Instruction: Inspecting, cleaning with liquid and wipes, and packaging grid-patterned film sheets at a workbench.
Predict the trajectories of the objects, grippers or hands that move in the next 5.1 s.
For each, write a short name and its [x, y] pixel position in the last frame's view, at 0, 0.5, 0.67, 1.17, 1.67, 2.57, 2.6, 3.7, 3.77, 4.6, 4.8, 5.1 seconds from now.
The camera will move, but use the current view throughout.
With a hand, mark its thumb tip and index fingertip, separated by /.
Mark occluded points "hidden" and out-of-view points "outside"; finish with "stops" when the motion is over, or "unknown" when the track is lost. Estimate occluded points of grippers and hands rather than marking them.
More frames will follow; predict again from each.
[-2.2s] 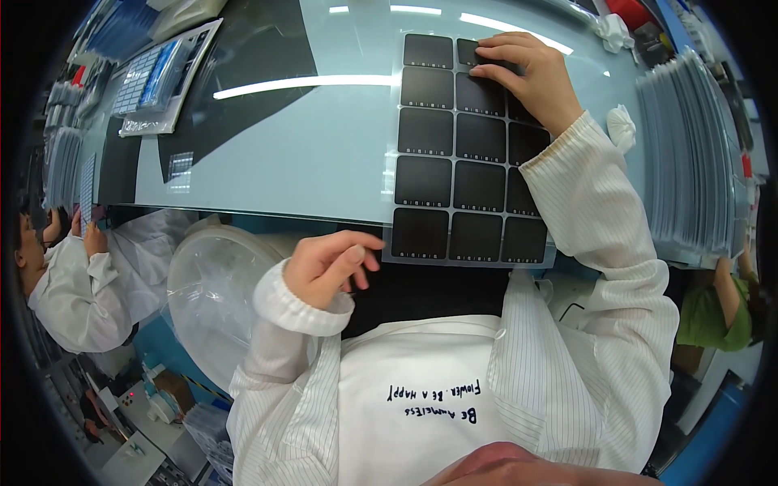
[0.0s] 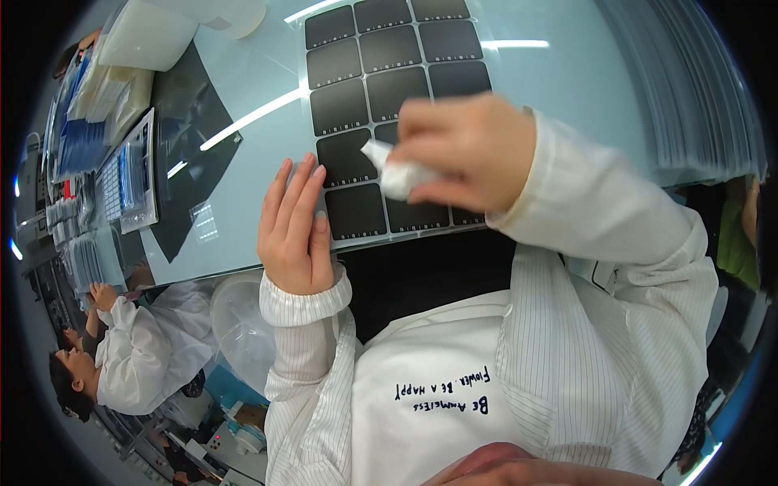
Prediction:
clear sheet with grid of black film panels: [396, 95] [405, 100] [402, 94] [391, 78] [396, 80] [369, 67] [350, 30] [387, 99] [386, 99] [401, 90] [395, 90] [399, 84]
crumpled white wipe: [399, 174] [388, 52] [400, 18] [365, 162] outside [331, 161] [335, 113] [335, 217] [336, 220] [520, 155] [400, 212] [470, 157]
right hand: [424, 172]/[414, 139] [400, 101]/[393, 73] [408, 30]/[410, 8] [399, 162]/[373, 138] [338, 12]/outside [351, 164]/[333, 134] [350, 132]/[339, 103] [355, 216]/[348, 183] [352, 244]/[345, 214] [496, 158]/[518, 139] [404, 225]/[419, 196] [467, 175]/[488, 151]

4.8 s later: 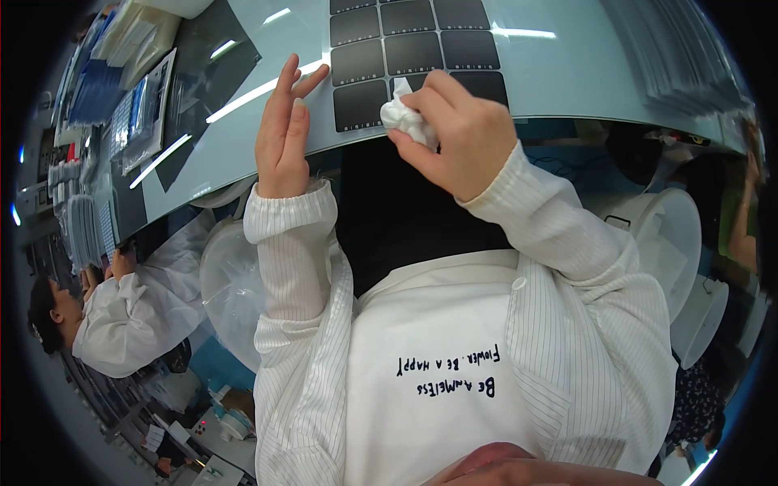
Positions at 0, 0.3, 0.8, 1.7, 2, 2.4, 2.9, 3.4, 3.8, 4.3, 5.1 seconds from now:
clear sheet with grid of black film panels: [407, 18] [410, 17] [407, 17] [401, 19] [390, 12] [405, 14] [400, 16] [410, 15] hidden hidden hidden
crumpled white wipe: [405, 118] [469, 74] [385, 117] [416, 94] [400, 26] outside outside stops
left hand: [300, 100]/[297, 58] [302, 97]/[299, 56] [301, 102]/[295, 59] [311, 123]/[302, 71] [312, 124]/[307, 73] [316, 127]/[319, 73] [321, 137]/[322, 79] [323, 135]/[318, 78] [324, 122]/[325, 88] [324, 122]/[327, 95] [323, 118]/[325, 94]
right hand: [408, 129]/[423, 103] [465, 91]/[482, 73] [391, 136]/[405, 108] [449, 103]/[427, 73] [422, 39]/[415, 13] outside [551, 60]/[529, 57] [497, 92]/[504, 75] unknown

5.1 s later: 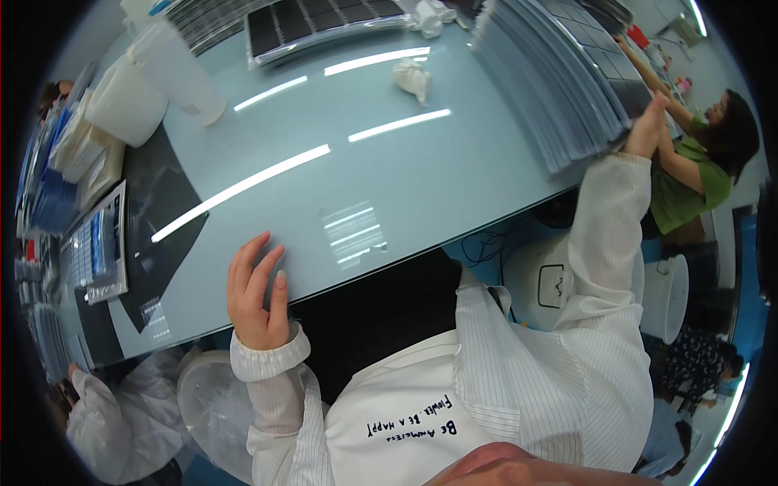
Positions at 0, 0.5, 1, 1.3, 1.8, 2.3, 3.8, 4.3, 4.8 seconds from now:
clear sheet with grid of black film panels: [596, 51] [566, 32] stops
clear sheet with grid of black film panels: [322, 18] [322, 18] [311, 19] [286, 151] [328, 284] [343, 270] [387, 305] [356, 317] [338, 325]
left hand: [279, 275]/[276, 251] [283, 276]/[280, 254] [285, 272]/[283, 250] [284, 271]/[281, 247] [258, 268]/[259, 248] [265, 270]/[253, 249] [301, 338]/[241, 278] [269, 326]/[207, 281] [250, 326]/[191, 285]
right hand: [657, 98]/[656, 90] [341, 92]/[334, 55] [335, 30]/[326, 25] [338, 92]/[311, 89] [406, 286]/[392, 289] [461, 165]/[417, 166] [505, 204]/[489, 205] [477, 214]/[469, 223] [469, 220]/[448, 218]

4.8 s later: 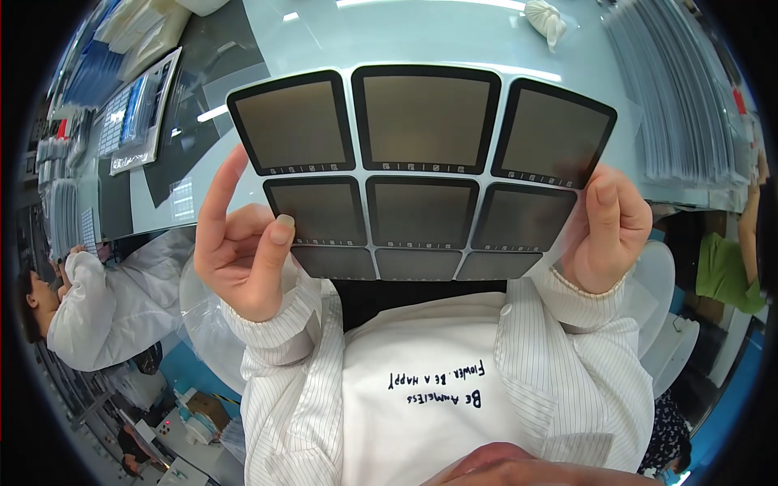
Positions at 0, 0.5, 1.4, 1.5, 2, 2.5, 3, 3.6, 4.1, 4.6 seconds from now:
clear sheet with grid of black film panels: [418, 249] [407, 243] [382, 223] [382, 223] [409, 219] [447, 226] [428, 250] [455, 234] [433, 190] [448, 202]
small black film panels: hidden hidden hidden hidden hidden hidden [203, 184] [288, 162] [278, 199] [279, 220]
left hand: [288, 221]/[226, 155] [275, 204]/[226, 150] [245, 171]/[211, 130] [245, 169]/[211, 128] [314, 163]/[248, 107] [469, 247]/[415, 133] [222, 201]/[232, 132] [325, 140]/[318, 110] [330, 171]/[298, 125] [344, 195]/[288, 129]
right hand: [598, 182]/[570, 170] [605, 164]/[563, 121] [574, 104]/[514, 83] [576, 101]/[514, 80] [475, 222]/[456, 164] [475, 235]/[463, 186] [504, 245]/[486, 161] [522, 218]/[495, 146] [552, 149]/[537, 147] [568, 161]/[572, 104]

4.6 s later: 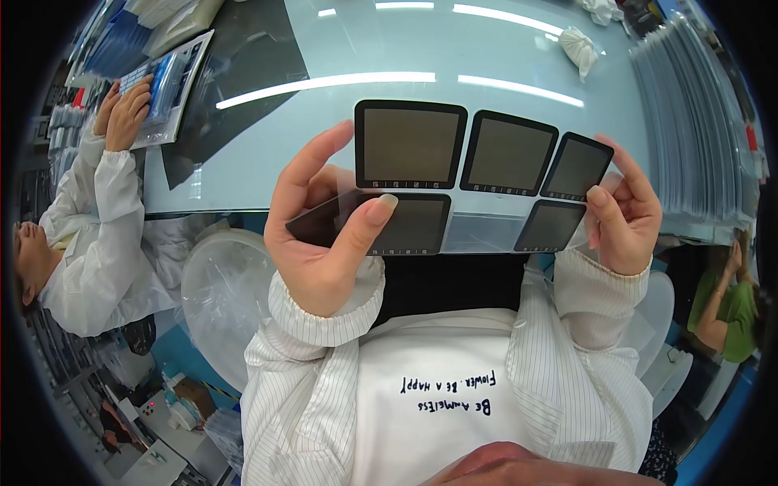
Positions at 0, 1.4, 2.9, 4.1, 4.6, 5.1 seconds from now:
clear sheet with grid of black film panels: [484, 221] [453, 230] [481, 272] [485, 235] [498, 205] [523, 186]
small black film panels: [319, 221] [278, 226] [421, 253] [332, 225] [332, 227] [343, 248]
left hand: [388, 203]/[336, 129] [326, 205]/[288, 142] [458, 257]/[470, 202] [383, 206]/[356, 140] [379, 221]/[352, 139] [403, 235]/[368, 147]
right hand: [592, 193]/[601, 139] [571, 202]/[570, 190] [488, 288]/[456, 249] [601, 167]/[576, 130] [625, 139]/[612, 110] [665, 139]/[652, 102]

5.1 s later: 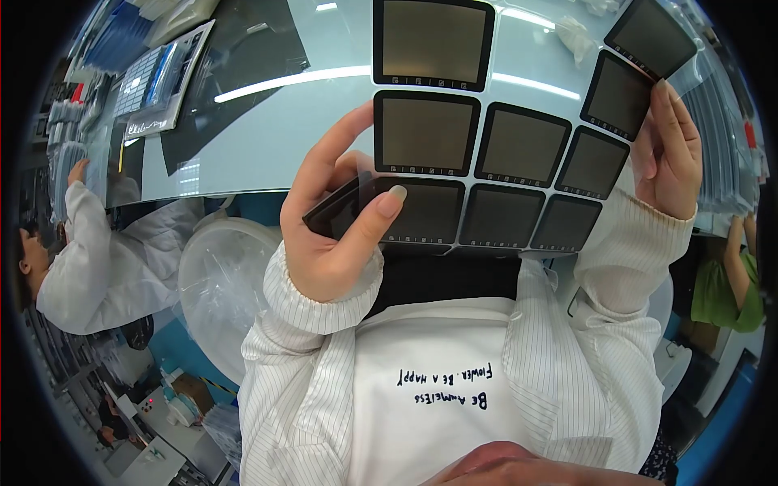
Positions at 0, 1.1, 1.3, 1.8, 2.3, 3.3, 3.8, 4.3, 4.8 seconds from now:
clear sheet with grid of black film panels: [523, 146] [511, 160] [481, 154] [454, 143] [504, 135] [493, 55] [458, 93] [461, 100] [462, 87]
small black film panels: [333, 213] [309, 230] [287, 229] [266, 222] [301, 241] [264, 211] [353, 180] [364, 190] [434, 132]
left hand: [397, 198]/[360, 109] [369, 215]/[310, 113] [344, 222]/[283, 118] [322, 203]/[247, 116] [350, 226]/[292, 137] [307, 193]/[266, 120] [376, 160]/[366, 104] [383, 176]/[387, 140] [478, 127]/[467, 115]
right hand: [664, 104]/[648, 68] [670, 109]/[646, 65] [654, 94]/[627, 51] [627, 65]/[600, 44] [656, 71]/[633, 54] [665, 2]/outside [551, 2]/[536, 29] [538, 144]/[544, 156] [497, 128]/[497, 152]

